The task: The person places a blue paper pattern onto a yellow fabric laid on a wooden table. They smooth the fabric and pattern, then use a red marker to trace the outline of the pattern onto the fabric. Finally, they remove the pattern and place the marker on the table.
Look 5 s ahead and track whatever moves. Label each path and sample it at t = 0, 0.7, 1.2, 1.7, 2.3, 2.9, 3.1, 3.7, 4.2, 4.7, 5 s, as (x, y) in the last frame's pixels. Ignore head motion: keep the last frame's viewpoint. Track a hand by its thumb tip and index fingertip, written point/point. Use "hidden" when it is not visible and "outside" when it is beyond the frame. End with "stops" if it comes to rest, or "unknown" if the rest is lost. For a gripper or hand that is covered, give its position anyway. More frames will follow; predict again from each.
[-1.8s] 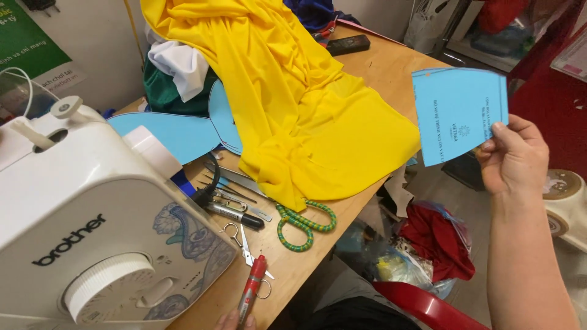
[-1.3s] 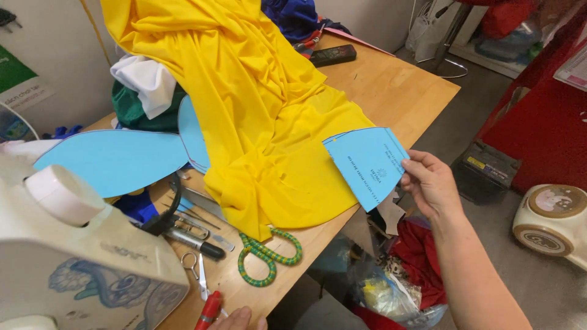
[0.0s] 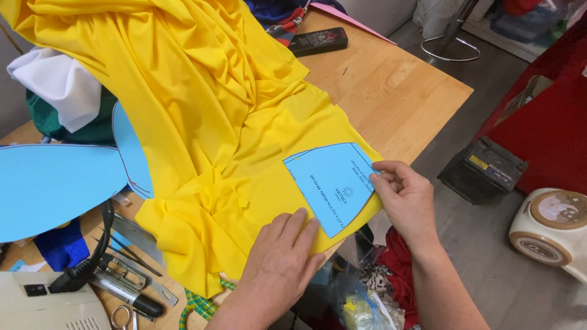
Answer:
small blue paper pattern with printed text: (334, 185) (332, 190) (332, 190) (332, 190) (340, 186) (332, 183) (330, 180) (327, 183) (326, 183) (334, 174) (364, 137)
yellow fabric: (216, 128) (210, 128) (221, 118) (227, 120) (233, 126) (231, 138) (238, 135) (238, 135) (228, 151) (237, 150) (264, 127)
left hand: (325, 256)/(316, 225) (322, 96)/(326, 95) (325, 92)/(323, 91) (318, 117)/(317, 119) (364, 156)/(359, 124) (307, 248)/(302, 215) (301, 266)/(295, 224) (300, 268)/(294, 228) (278, 291)/(261, 284) (172, 259)/(166, 268) (229, 276)/(209, 274)
right hand: (373, 177)/(371, 169) (391, 185)/(399, 183) (399, 186)/(408, 176) (402, 187)/(410, 175) (405, 189)/(414, 178) (353, 181)/(352, 168) (309, 220)/(306, 190) (313, 208)/(309, 186) (309, 213)/(309, 186) (308, 180)/(310, 147) (341, 145)/(338, 115)

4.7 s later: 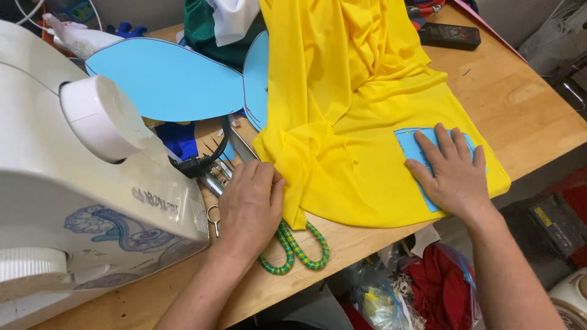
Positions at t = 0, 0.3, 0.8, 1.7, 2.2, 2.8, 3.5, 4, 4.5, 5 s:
small blue paper pattern with printed text: (433, 163) (473, 140) (482, 133) (484, 127) (488, 127) (489, 126) (455, 162) (456, 163) (436, 165) (429, 173)
yellow fabric: (349, 110) (373, 99) (366, 99) (354, 113) (359, 101) (363, 94) (353, 109) (349, 95) (342, 99) (339, 104)
left hand: (280, 181)/(274, 187) (322, 214)/(306, 206) (212, 149)/(218, 153) (200, 168)/(197, 177) (374, 140)/(355, 130) (360, 208)/(350, 183) (369, 136)/(366, 138) (390, 126)/(399, 112) (374, 123)/(360, 96) (339, 157)/(320, 105)
right hand: (409, 160)/(417, 131) (450, 139)/(452, 111) (461, 135)/(461, 104) (470, 134)/(465, 102) (469, 132)/(465, 100) (470, 130)/(467, 99) (439, 149)/(441, 129) (433, 150)/(432, 130) (422, 117)/(415, 102) (414, 127)/(408, 108)

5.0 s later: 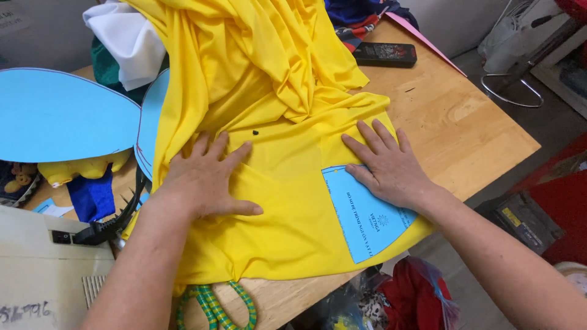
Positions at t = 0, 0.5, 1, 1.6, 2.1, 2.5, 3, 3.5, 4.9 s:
small blue paper pattern with printed text: (367, 209) (367, 209) (367, 209) (371, 199) (367, 197) (367, 193) (368, 193) (394, 203) (378, 199)
left hand: (265, 203)/(247, 144) (298, 114)/(292, 84) (305, 133)/(322, 122) (381, 250)/(372, 214) (380, 255)/(369, 216) (376, 244)/(369, 222) (365, 238)/(371, 228) (354, 198)/(371, 198) (332, 193)/(347, 196)
right hand: (345, 162)/(343, 138) (355, 94)/(357, 88) (384, 144)/(374, 131) (410, 133)/(404, 119) (406, 134)/(403, 122) (386, 147)/(391, 127) (394, 143)/(392, 128) (399, 145)/(398, 130) (396, 153)/(399, 128)

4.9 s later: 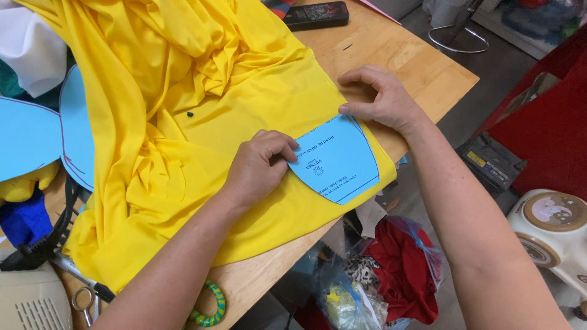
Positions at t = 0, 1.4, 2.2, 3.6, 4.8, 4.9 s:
left hand: (285, 161)/(298, 159) (291, 156)/(300, 128) (310, 175)/(312, 138) (321, 168)/(316, 143) (307, 168)/(304, 143) (305, 168)/(303, 143)
right hand: (340, 107)/(339, 82) (332, 117)/(331, 89) (340, 115)/(331, 98) (379, 125)/(366, 113) (373, 133)/(357, 121) (373, 134)/(357, 122)

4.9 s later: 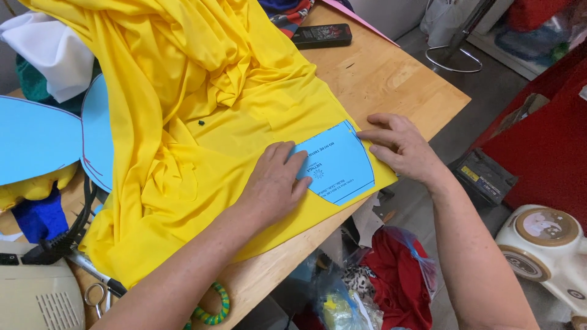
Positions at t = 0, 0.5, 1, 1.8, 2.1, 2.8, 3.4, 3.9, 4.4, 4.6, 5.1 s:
red marker: hidden hidden hidden hidden outside outside outside outside (362, 217) (427, 180) (409, 128)
red marker cap: hidden hidden hidden hidden hidden hidden outside outside (179, 281) (147, 216) (132, 210)
left hand: (307, 178)/(306, 154) (304, 177)/(305, 153) (298, 177)/(310, 159) (268, 206)/(282, 181) outside outside outside outside (177, 286)/(186, 298) (150, 223)/(137, 212) (227, 200)/(212, 169)
right hand: (371, 148)/(356, 136) (371, 149)/(358, 134) (366, 135)/(353, 118) (350, 134)/(350, 105) (347, 142)/(352, 104) outside outside (118, 321)/outside (379, 198)/(357, 211) (448, 170)/(425, 176) (397, 127)/(399, 121)

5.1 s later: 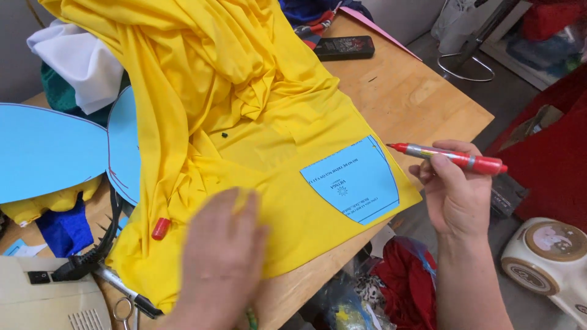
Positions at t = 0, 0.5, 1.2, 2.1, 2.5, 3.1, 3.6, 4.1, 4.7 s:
red marker: (448, 158) (459, 130) (467, 149) (406, 138) (348, 148) (336, 156) (341, 155) (350, 152) (367, 144)
left hand: (261, 225)/(247, 194) (354, 227)/(335, 184) (352, 222)/(338, 182) (359, 216)/(341, 184) (363, 223)/(333, 179) (353, 221)/(326, 180) stops
right hand: (434, 155)/(436, 149) (446, 125)/(450, 128) (461, 141)/(463, 147) (394, 132)/(400, 128) (334, 150)/(341, 143) (321, 160)/(330, 150) (326, 158)/(335, 149) (336, 153)/(346, 145) (353, 145)/(363, 138)

